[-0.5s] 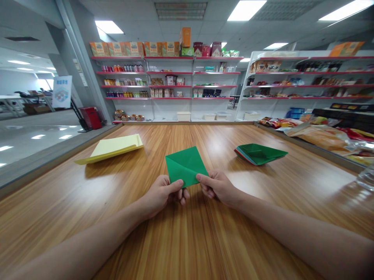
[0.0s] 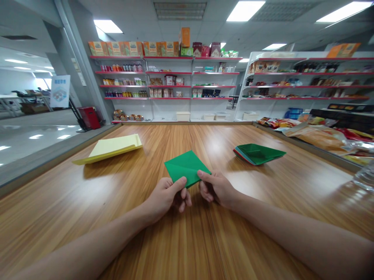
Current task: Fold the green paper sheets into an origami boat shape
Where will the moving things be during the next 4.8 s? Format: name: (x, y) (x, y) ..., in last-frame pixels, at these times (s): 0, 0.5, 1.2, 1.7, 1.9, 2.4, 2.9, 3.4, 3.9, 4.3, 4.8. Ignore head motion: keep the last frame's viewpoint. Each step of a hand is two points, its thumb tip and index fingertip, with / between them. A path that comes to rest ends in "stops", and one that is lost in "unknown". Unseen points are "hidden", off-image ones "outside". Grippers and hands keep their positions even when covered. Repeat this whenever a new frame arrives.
folded green paper square: (187, 168) (189, 168) (192, 168) (187, 168) (186, 168) (182, 166) (188, 168) (183, 166) (186, 172) (193, 200) (185, 198)
left hand: (188, 178)/(183, 197) (189, 180)/(182, 201) (193, 183)/(186, 205) (187, 178)/(177, 201) (187, 179)/(176, 202) (183, 175)/(170, 193) (180, 172)/(168, 190) (183, 175)/(172, 195) (176, 170)/(177, 174) (188, 184)/(182, 192) (182, 174)/(180, 181)
right hand: (199, 171)/(207, 193) (196, 174)/(203, 195) (193, 180)/(201, 201) (198, 171)/(199, 194) (199, 171)/(205, 195) (198, 172)/(206, 195) (201, 171)/(212, 198) (195, 174)/(208, 194) (199, 173)/(198, 194) (198, 175)/(198, 189) (197, 173)/(207, 193)

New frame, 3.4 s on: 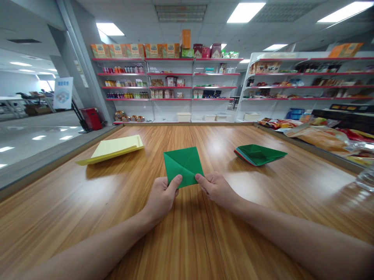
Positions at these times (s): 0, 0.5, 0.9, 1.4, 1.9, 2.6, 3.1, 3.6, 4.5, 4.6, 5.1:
folded green paper square: (183, 167) (187, 173) (193, 200) (186, 198) (186, 200) (189, 187) (194, 187) (194, 191) (191, 192) (191, 193) (191, 200)
left hand: (184, 175)/(173, 195) (177, 170)/(178, 175) (189, 185)/(183, 193) (182, 175)/(181, 182) (182, 174)/(181, 182) (191, 183)/(189, 180) (186, 176)/(187, 177) (190, 180)/(191, 178) (196, 186)/(195, 179) (197, 187)/(195, 180) (198, 193)/(198, 186)
right hand: (196, 175)/(208, 194) (199, 174)/(199, 194) (198, 176)/(199, 190) (197, 174)/(208, 193) (198, 173)/(207, 194) (195, 177)/(191, 172) (197, 170)/(197, 174) (196, 173)/(194, 177) (195, 176)/(196, 182) (194, 176)/(194, 183) (196, 180)/(201, 189)

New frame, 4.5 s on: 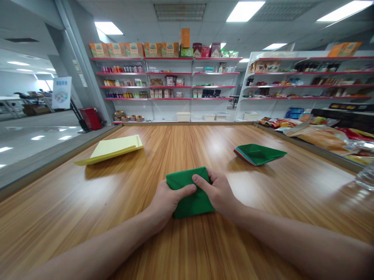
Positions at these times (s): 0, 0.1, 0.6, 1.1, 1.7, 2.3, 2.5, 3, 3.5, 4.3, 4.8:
folded green paper square: (191, 192) (191, 193) (191, 201) (189, 199) (190, 198) (187, 190) (188, 190) (186, 189) (183, 185) (181, 178) (187, 188)
left hand: (195, 186)/(194, 180) (196, 188)/(195, 180) (198, 194)/(197, 187) (196, 188)/(195, 184) (189, 180)/(184, 183) (181, 171)/(183, 175) (190, 181)/(188, 177) (188, 178)/(184, 177) (184, 176)/(180, 175) (178, 170)/(178, 171) (182, 179)/(186, 179)
right hand: (195, 176)/(195, 182) (194, 177)/(194, 183) (196, 181)/(200, 189) (195, 177)/(198, 186) (195, 179)/(198, 188) (188, 188)/(184, 187) (188, 189)/(185, 188) (187, 194)/(194, 206) (188, 190)/(192, 209) (196, 173)/(197, 186) (198, 176)/(196, 181)

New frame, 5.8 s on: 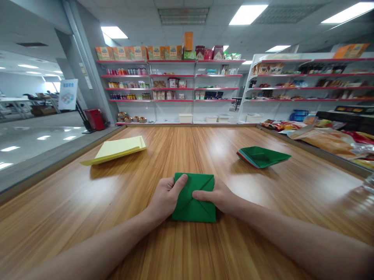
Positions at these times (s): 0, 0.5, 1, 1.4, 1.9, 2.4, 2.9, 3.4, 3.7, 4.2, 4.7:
left hand: (187, 176)/(182, 196) (184, 176)/(180, 173) (193, 192)/(195, 173) (194, 194)/(197, 169) (192, 193)/(196, 170) (193, 196)/(196, 173) (194, 192)/(187, 173) (193, 190)/(188, 178) (195, 192)/(189, 179) (194, 192)/(189, 180) (193, 187)/(189, 179)
right hand: (194, 196)/(187, 186) (194, 193)/(188, 182) (196, 191)/(192, 187) (198, 188)/(194, 183) (197, 188)/(192, 183) (199, 188)/(195, 187) (200, 186)/(195, 188) (199, 181)/(194, 180) (200, 182)/(197, 181) (201, 181)/(202, 180) (203, 174)/(206, 178)

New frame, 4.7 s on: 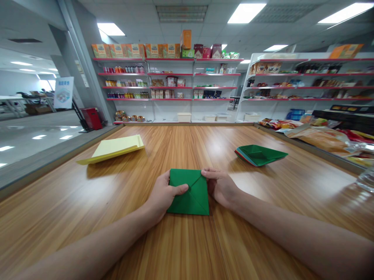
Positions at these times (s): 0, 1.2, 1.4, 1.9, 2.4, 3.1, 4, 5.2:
folded green paper square: (188, 191) (189, 193) (189, 192) (190, 198) (189, 198) (189, 200) (189, 194) (196, 175)
left hand: (191, 185)/(187, 177) (190, 177)/(188, 179) (189, 177)/(187, 178) (183, 170)/(178, 188) (174, 168)/(170, 188) (172, 166)/(166, 188) (178, 166)/(175, 186) (184, 172)/(187, 182)
right hand: (201, 172)/(204, 175) (197, 182)/(192, 177) (196, 182)/(191, 178) (194, 191)/(188, 184) (188, 200)/(183, 188) (187, 206)/(181, 190) (189, 196)/(185, 187) (196, 178)/(194, 171)

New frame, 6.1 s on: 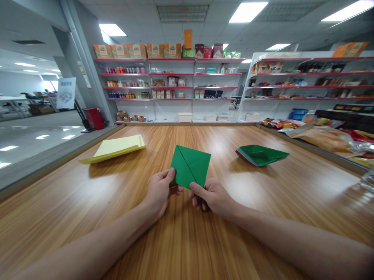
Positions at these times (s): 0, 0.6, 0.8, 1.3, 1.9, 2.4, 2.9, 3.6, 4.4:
folded green paper square: (191, 167) (194, 173) (196, 177) (186, 187) (187, 194) (186, 192) (186, 193) (193, 196) (192, 167)
left hand: (179, 168)/(180, 178) (182, 171)/(181, 184) (183, 172)/(183, 186) (176, 164)/(172, 183) (180, 164)/(172, 186) (176, 161)/(170, 184) (176, 162)/(171, 186) (179, 166)/(177, 186) (186, 174)/(188, 172)
right hand: (190, 183)/(192, 199) (188, 200)/(197, 219) (189, 205)/(199, 224) (185, 213)/(193, 225) (182, 229)/(195, 236) (180, 234)/(201, 238) (182, 226)/(200, 235) (188, 200)/(186, 195) (202, 169)/(201, 174)

